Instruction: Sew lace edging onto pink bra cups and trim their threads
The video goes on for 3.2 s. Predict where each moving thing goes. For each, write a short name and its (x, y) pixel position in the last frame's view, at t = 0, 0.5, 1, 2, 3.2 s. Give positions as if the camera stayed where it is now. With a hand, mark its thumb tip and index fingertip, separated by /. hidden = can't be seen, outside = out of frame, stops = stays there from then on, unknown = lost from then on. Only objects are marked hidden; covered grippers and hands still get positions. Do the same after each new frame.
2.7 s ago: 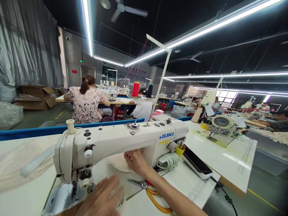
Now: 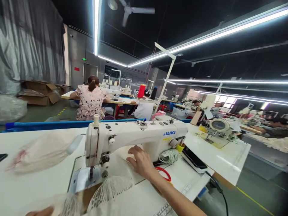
sheer pale pink cup piece: hidden (129, 155) (174, 171) hidden outside
right hand: (127, 160)/(127, 156) (131, 151)/(131, 150) (190, 183)/(181, 186) outside outside

